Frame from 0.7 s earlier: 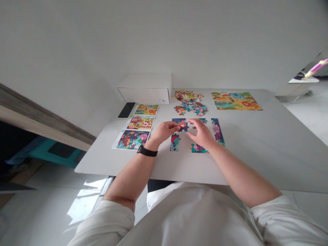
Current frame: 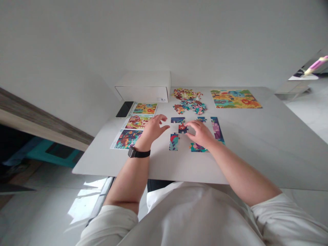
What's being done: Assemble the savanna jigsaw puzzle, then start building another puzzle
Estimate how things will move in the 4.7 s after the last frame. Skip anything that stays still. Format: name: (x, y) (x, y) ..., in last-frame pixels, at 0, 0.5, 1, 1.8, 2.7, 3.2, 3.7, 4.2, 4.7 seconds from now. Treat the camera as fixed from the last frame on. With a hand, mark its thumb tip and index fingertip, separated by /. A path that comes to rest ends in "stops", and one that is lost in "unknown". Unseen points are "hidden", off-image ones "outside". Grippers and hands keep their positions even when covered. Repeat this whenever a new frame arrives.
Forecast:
red and navy puzzle piece: (183, 128) (181, 130) (181, 127) (175, 129) stops
left hand: (169, 127)/(168, 122) (176, 136)/(176, 128) (170, 128)/(173, 121) (172, 142)/(174, 126) (173, 142)/(175, 133) (173, 142)/(176, 134) (173, 143)/(175, 135) (172, 145)/(175, 134) (170, 145)/(174, 134)
right hand: (187, 133)/(183, 128) (185, 134)/(183, 130) (185, 132)/(182, 128) (179, 133)/(175, 131) (179, 133)/(176, 132) (179, 133)/(177, 132) (179, 133)/(176, 132) (178, 137)/(174, 134) (190, 124)/(187, 122)

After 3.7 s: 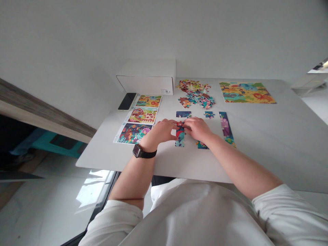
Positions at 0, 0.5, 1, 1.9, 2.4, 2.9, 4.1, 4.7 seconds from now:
left hand: (178, 139)/(181, 131) (176, 141)/(180, 129) (175, 141)/(179, 129) (178, 124)/(178, 120) (177, 115)/(176, 121) (173, 116)/(178, 113) stops
right hand: (185, 128)/(181, 127) (183, 133)/(179, 129) (197, 119)/(193, 116) (214, 130)/(210, 128) (215, 126)/(215, 134) (218, 119)/(212, 116) (186, 102)/(187, 100) (189, 100)/(188, 93)

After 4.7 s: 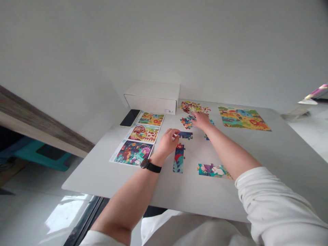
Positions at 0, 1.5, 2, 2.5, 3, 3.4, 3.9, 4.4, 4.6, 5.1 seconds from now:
teal patterned puzzle piece: hidden (224, 136) (210, 150) (203, 153) (200, 150) (196, 159) (189, 163) stops
left hand: (177, 137)/(180, 134) (180, 137)/(182, 134) (201, 143)/(193, 148) (202, 154)/(197, 157) (193, 149)/(190, 152) (179, 163)/(185, 151) (178, 166)/(185, 154) (180, 165)/(186, 153) (181, 165)/(187, 154) (185, 164)/(188, 153)
right hand: (191, 120)/(190, 114) (227, 136)/(226, 132) (215, 151)/(212, 147) (208, 154)/(206, 146) (206, 157)/(202, 153) (200, 165)/(196, 162) (194, 169)/(191, 167) stops

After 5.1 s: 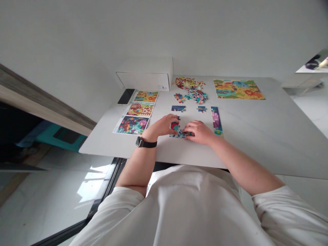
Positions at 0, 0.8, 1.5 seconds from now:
right hand: (184, 138)/(182, 134) (184, 138)/(181, 135) (195, 133)/(191, 129)

